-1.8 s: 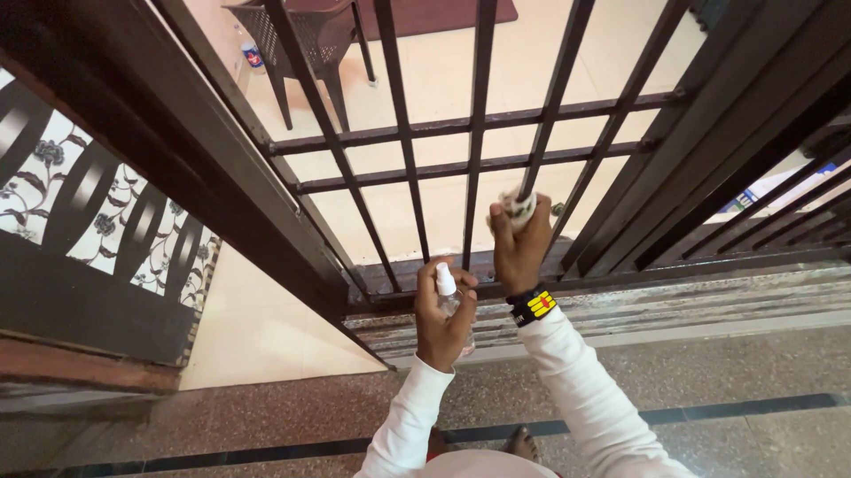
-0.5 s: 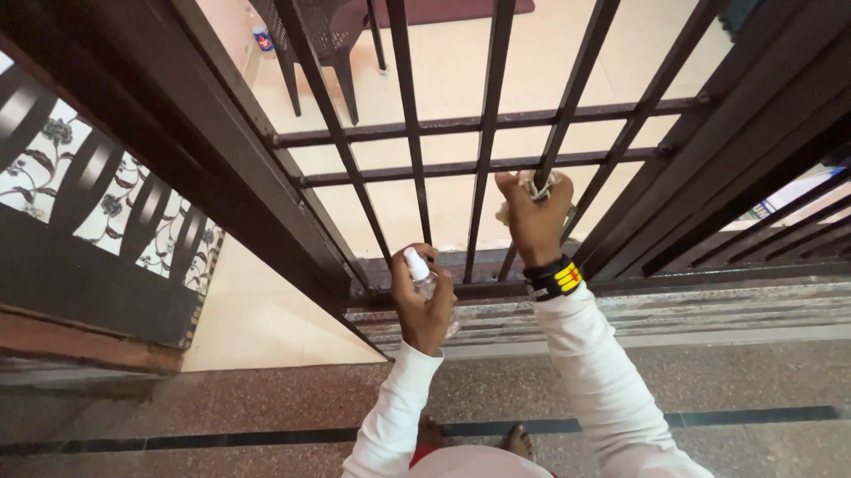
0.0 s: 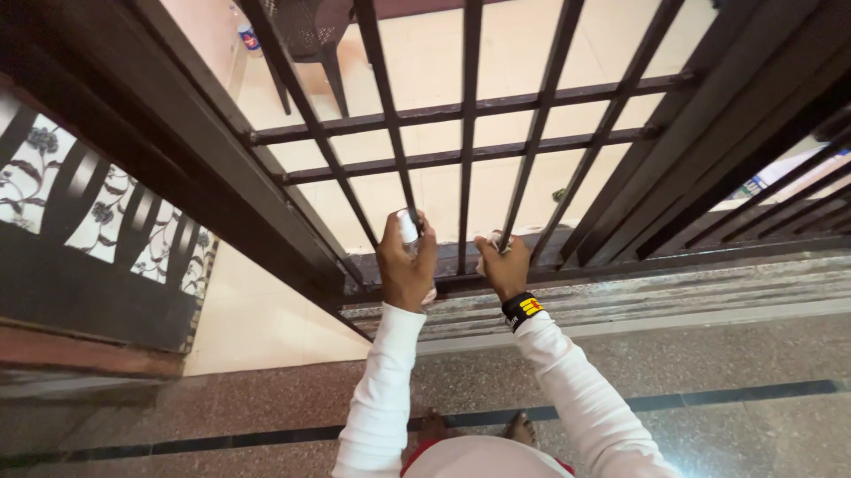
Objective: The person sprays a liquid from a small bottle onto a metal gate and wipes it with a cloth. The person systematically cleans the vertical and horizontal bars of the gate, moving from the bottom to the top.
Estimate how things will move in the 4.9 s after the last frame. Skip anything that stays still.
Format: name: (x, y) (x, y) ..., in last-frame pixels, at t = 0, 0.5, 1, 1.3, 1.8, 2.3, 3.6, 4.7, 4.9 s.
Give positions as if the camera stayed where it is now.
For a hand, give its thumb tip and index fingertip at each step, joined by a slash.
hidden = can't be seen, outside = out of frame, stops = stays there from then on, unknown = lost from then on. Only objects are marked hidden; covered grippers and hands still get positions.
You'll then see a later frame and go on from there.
small clear spray bottle with white nozzle: (410, 239) (411, 241) (405, 242) (404, 241) (403, 240) (400, 242) (467, 325) (542, 293) (550, 293)
white and green cloth: (495, 246) (510, 196) (499, 219) (505, 182) (500, 211) (490, 225) (486, 292) (444, 235) (447, 236)
left hand: (429, 226)/(422, 218) (431, 231)/(421, 224) (426, 231)/(419, 221) (426, 232)/(417, 221) (427, 233)/(417, 222) (422, 232)/(412, 224) (472, 299)/(465, 285) (444, 239)/(433, 216) (451, 241)/(444, 222)
right hand: (478, 237)/(484, 249) (482, 185)/(494, 211) (474, 208)/(485, 220) (477, 174)/(489, 201) (473, 205)/(483, 225) (473, 226)/(477, 233) (491, 314)/(494, 281) (556, 307)/(539, 273) (545, 308)/(544, 278)

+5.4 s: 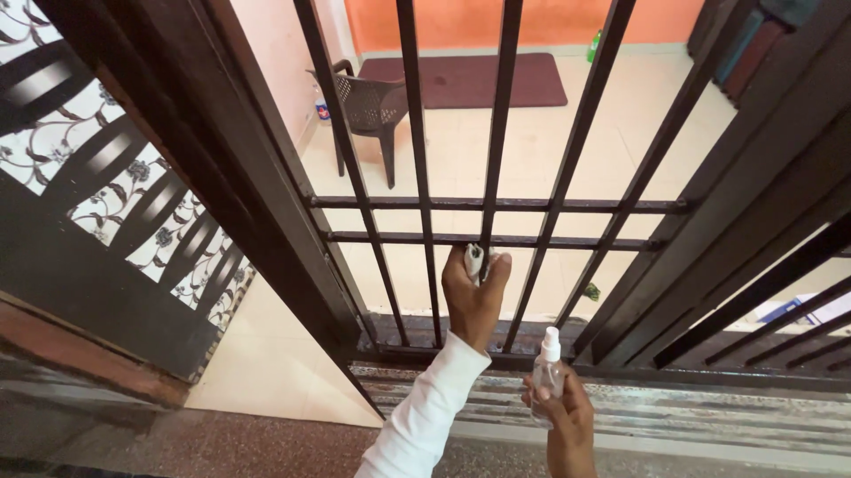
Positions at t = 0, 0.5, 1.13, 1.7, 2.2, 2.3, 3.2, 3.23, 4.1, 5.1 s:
small clear spray bottle with white nozzle: (547, 377) (546, 378) (560, 343) (553, 357) (560, 369) (560, 376) (536, 414) (536, 416) (528, 408) (528, 393)
white and green cloth: (477, 262) (477, 318) (473, 304) (484, 261) (476, 315) (476, 295) (489, 256) (491, 262) (481, 299) (473, 320)
left hand: (507, 262)/(493, 263) (497, 319)/(487, 315) (497, 304)/(489, 308) (514, 264)/(502, 277) (499, 315)/(493, 315) (502, 292)/(493, 302) (514, 265)/(504, 271) (516, 267)/(504, 272) (504, 300)/(496, 305) (490, 319)/(482, 315)
right hand: (542, 390)/(545, 365) (541, 389)/(546, 366) (540, 342)/(544, 332) (540, 353)/(541, 337) (546, 364)/(550, 350) (546, 367)/(548, 353) (526, 412)/(530, 395) (524, 412)/(527, 394) (515, 401)/(520, 387) (520, 391)/(521, 374)

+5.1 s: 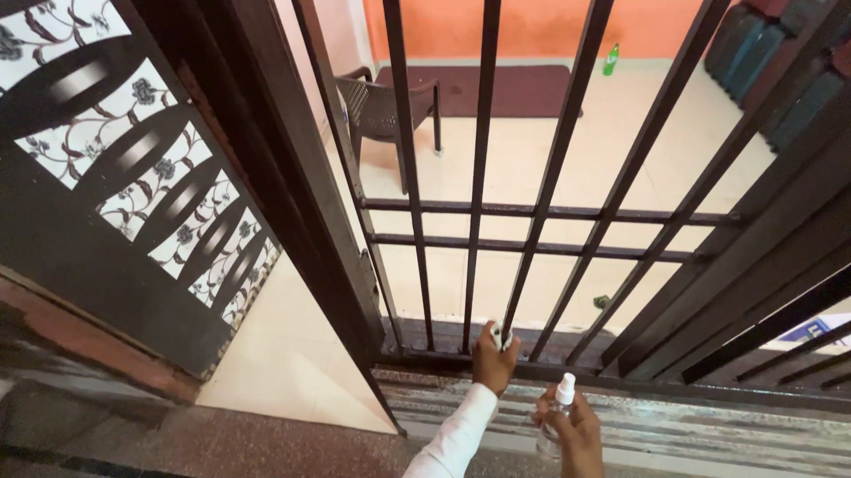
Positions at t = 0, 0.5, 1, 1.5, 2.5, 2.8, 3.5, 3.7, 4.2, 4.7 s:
small clear spray bottle with white nozzle: (556, 414) (554, 417) (550, 432) (595, 375) (575, 336) stops
white and green cloth: (500, 336) (508, 315) (506, 281) (503, 319) (508, 288) (493, 334) (456, 299) (460, 319) (468, 272) (462, 285)
left hand: (519, 336)/(509, 331) (527, 310)/(522, 316) (533, 283)/(521, 297) (529, 322)/(518, 327) (534, 288)/(523, 303) (517, 334)/(508, 331) (467, 294)/(457, 278) (475, 313)/(467, 306) (495, 265)/(489, 283) (490, 282)/(480, 281)
right hand: (548, 412)/(549, 394) (544, 414)/(547, 400) (541, 426)/(543, 414) (577, 359)/(574, 358) (562, 319)/(568, 322) stops

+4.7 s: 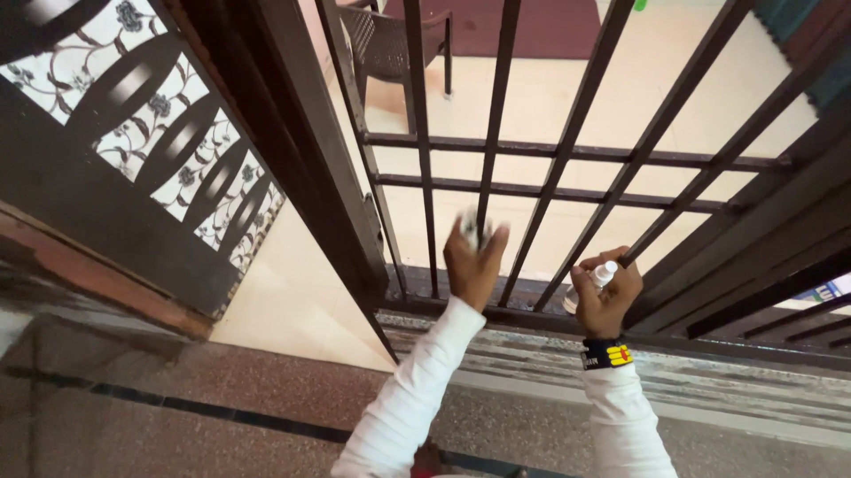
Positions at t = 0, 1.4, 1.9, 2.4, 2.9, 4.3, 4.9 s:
small clear spray bottle with white nozzle: (590, 285) (590, 281) (590, 288) (586, 288) (587, 286) (584, 322) (587, 344)
white and green cloth: (475, 230) (473, 256) (473, 258) (455, 289) (424, 221) (419, 241) (427, 270)
left hand: (505, 227)/(494, 226) (496, 254)/(488, 265) (493, 245)/(486, 271) (463, 288)/(462, 280) (439, 212)/(430, 213) (447, 235)/(427, 231) (445, 268)/(435, 264)
right hand: (577, 267)/(584, 270) (576, 269)/(582, 269) (577, 271)/(585, 273) (573, 271)/(582, 273) (572, 271)/(581, 275) (587, 303)/(581, 303) (635, 311)/(584, 333)

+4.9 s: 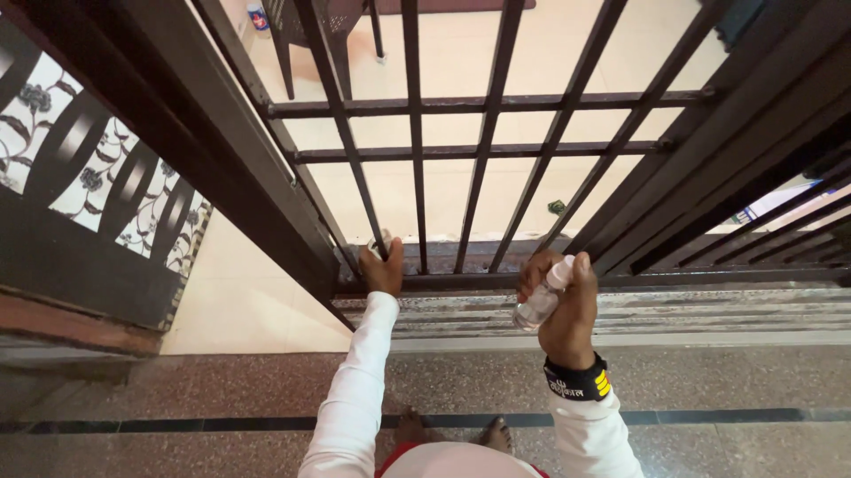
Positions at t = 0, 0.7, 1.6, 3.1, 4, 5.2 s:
small clear spray bottle with white nozzle: (544, 295) (566, 316) (491, 321) (599, 322) (583, 315) (565, 332)
white and green cloth: (380, 246) (373, 216) (380, 246) (500, 113) (519, 195) (581, 154)
left hand: (398, 240)/(388, 238) (400, 207)/(390, 207) (400, 235)/(395, 236) (516, 111)/(489, 75) (527, 195)/(529, 166) (641, 174)/(640, 155)
right hand: (585, 256)/(540, 285) (617, 292)/(568, 312) (519, 293)/(488, 325) (679, 314)/(606, 330) (649, 302)/(589, 321) (619, 311)/(572, 332)

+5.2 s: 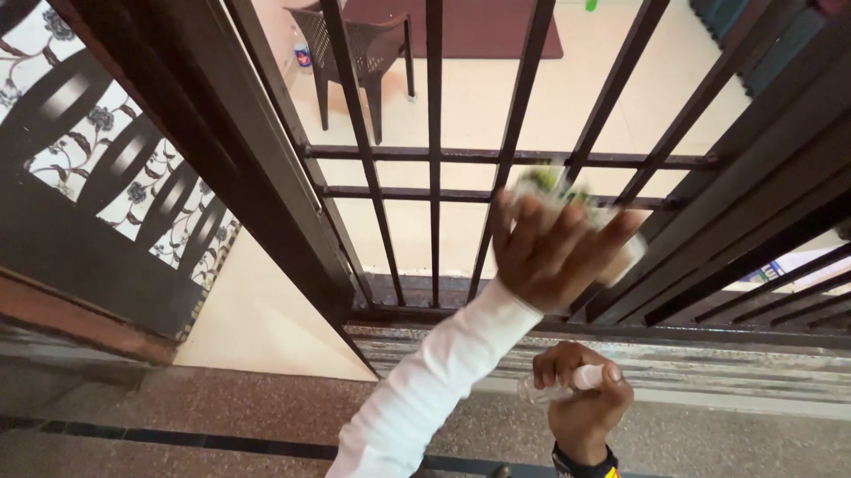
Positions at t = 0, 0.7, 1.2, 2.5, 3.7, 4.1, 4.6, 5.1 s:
small clear spray bottle with white nozzle: (558, 384) (541, 385) (531, 385) (465, 277) (471, 267) stops
white and green cloth: (572, 212) (527, 339) (511, 351) (665, 173) (548, 280) (624, 157) (624, 244) (586, 282)
left hand: (632, 234)/(624, 219) (535, 350)/(547, 308) (514, 371)/(507, 306) (484, 272)/(454, 211) (490, 266)/(465, 228) (489, 267)/(464, 229) (490, 263)/(478, 232) (493, 257)/(475, 230)
right hand: (614, 367)/(567, 384) (585, 366)/(551, 356) (552, 381)/(513, 360) (656, 172)/(675, 181) (543, 297)/(542, 277) (604, 188)/(608, 166) (600, 252)/(606, 253) (577, 284)/(581, 289)

